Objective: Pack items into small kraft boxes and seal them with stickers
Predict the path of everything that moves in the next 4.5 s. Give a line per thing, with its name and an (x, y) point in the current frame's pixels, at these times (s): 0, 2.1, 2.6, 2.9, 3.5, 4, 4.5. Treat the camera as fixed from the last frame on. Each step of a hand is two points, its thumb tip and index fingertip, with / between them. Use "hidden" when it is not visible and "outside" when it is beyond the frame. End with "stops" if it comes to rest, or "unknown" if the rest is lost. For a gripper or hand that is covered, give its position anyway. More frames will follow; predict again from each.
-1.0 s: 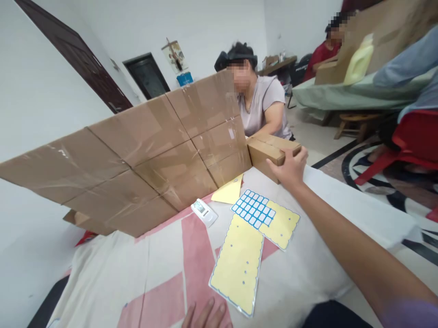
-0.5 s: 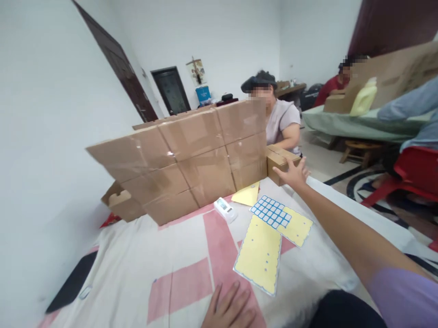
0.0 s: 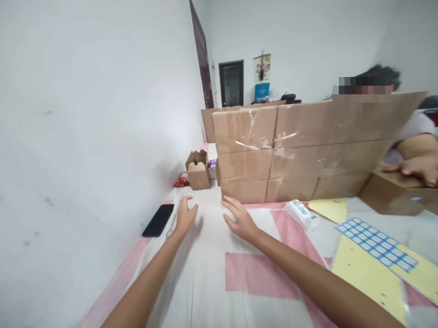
small kraft box: (198, 170) (348, 326) outside (339, 317) (312, 296) (327, 312) (313, 313)
red snack packet: (181, 181) hidden (291, 252) (312, 259) (304, 281) (283, 282) hidden
right hand: (227, 214)/(221, 202) outside/(352, 300) (379, 326)/(383, 327) (380, 323)/(378, 326) (373, 325)/(366, 323) (358, 323)/(351, 283) (350, 300)/(339, 252)

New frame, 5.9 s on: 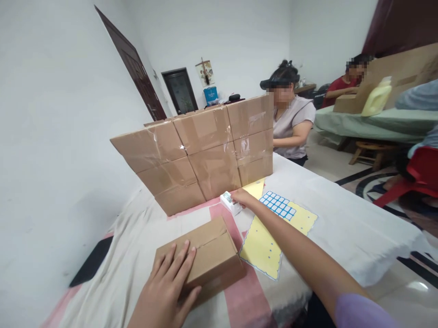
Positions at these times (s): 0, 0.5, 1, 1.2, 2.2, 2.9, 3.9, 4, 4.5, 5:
small kraft box: (204, 258) (205, 255) (205, 255) (204, 256) (204, 256) (203, 256) (206, 258) (202, 258) (204, 261) (195, 274)
strip of clear tape: hidden hidden hidden hidden hidden hidden hidden (234, 210) (239, 237) (213, 244)
left hand: (197, 282)/(197, 248) (198, 278)/(197, 246) (198, 276)/(197, 245) (198, 276)/(197, 245) (197, 278)/(197, 246) (197, 279)/(197, 247) (199, 276)/(198, 246) (200, 274)/(199, 244) (201, 264)/(199, 245) (208, 242)/(212, 245)
right hand: (232, 199)/(232, 200) (229, 194)/(231, 197) (231, 194)/(232, 196) (231, 196)/(233, 197) (233, 202)/(238, 205) (232, 198)/(233, 200) (232, 204)/(234, 203) (232, 205)/(234, 203) (229, 212)/(235, 221) (218, 248)/(220, 248)

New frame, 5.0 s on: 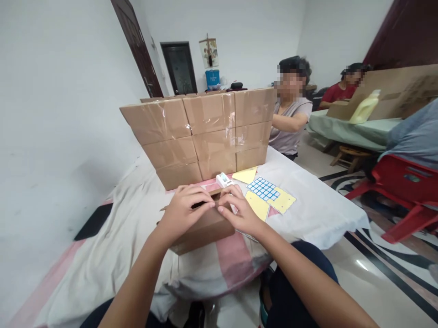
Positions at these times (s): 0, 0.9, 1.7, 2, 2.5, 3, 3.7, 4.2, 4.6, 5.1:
sheet of blue-edged stickers: (271, 194) (271, 194) (267, 191) (268, 194) (253, 203) (259, 191) (258, 199) (251, 190) (264, 197) (267, 198)
small blue-edged sticker: hidden hidden hidden hidden hidden hidden hidden hidden (244, 215) (233, 226)
left hand: (213, 201)/(215, 204) (213, 202)/(209, 205) (208, 198)/(207, 195) (209, 198)/(208, 195) (238, 200)/(238, 198) (262, 195)/(260, 191) (260, 191)/(259, 191) (256, 184)/(258, 188) (238, 213)/(243, 214) (227, 224)/(227, 223)
right hand: (219, 208)/(221, 208) (217, 205)/(206, 197) (266, 193)/(275, 183) (271, 196)/(277, 190) (257, 189)/(263, 193) (267, 194)/(263, 200) (266, 192)/(262, 198) (271, 187)/(268, 194) (262, 191)/(260, 196) (234, 226)/(237, 230)

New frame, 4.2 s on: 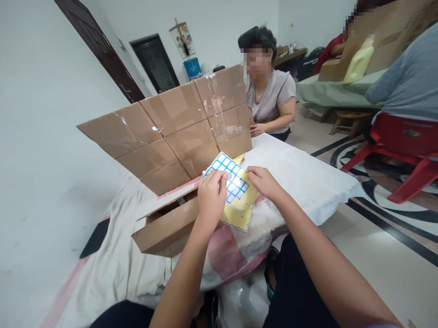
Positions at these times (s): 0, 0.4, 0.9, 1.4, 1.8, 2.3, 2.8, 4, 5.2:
small kraft box: (168, 224) (168, 224) (168, 224) (181, 222) (181, 223) (183, 223) (183, 224) (179, 222) (176, 220)
sheet of blue-edged stickers: (232, 180) (250, 184) stops
small blue-edged sticker: hidden (214, 211) (204, 224) (208, 197) (198, 188) (203, 188) (201, 191) (208, 194) (207, 206)
left hand: (225, 176)/(229, 179) (207, 210)/(213, 209) (199, 223)/(198, 222) (186, 208)/(182, 202) (178, 200)/(182, 202) (184, 202)/(186, 207) (186, 202)/(188, 205) (186, 226)/(184, 205) (186, 227)/(184, 205)
right hand: (249, 174)/(248, 182) (241, 180)/(241, 185) (203, 223)/(209, 226) (210, 201)/(214, 205) (200, 186)/(202, 192) (203, 185)/(206, 192) (203, 186)/(206, 193) (208, 192)/(213, 196) (207, 204)/(211, 208)

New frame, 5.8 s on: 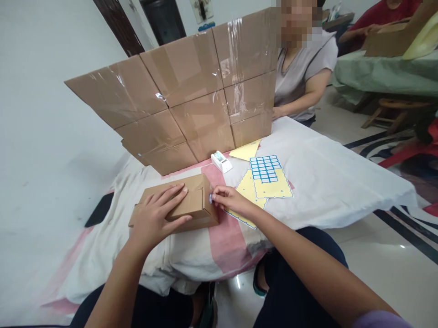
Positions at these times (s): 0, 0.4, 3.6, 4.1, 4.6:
small kraft box: (178, 204) (179, 204) (277, 123) (305, 133) (302, 130)
small blue-edged sticker: (211, 198) (212, 198) hidden (315, 151) (310, 146)
right hand: (209, 196)/(215, 200) (211, 196)/(217, 200) (279, 156)/(315, 130) (295, 154)/(334, 141) (290, 149)/(331, 138)

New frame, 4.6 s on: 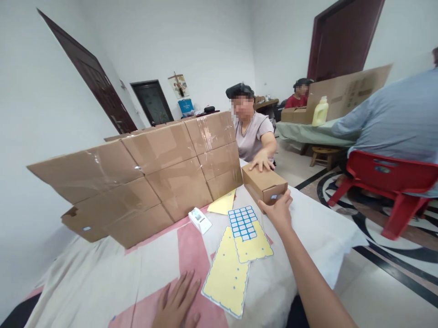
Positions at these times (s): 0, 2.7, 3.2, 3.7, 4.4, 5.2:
small kraft box: (83, 225) outside outside outside outside hidden
purple soft pack: hidden hidden hidden (107, 269) (42, 320) (95, 318)
right hand: (259, 201)/(286, 189) outside unknown

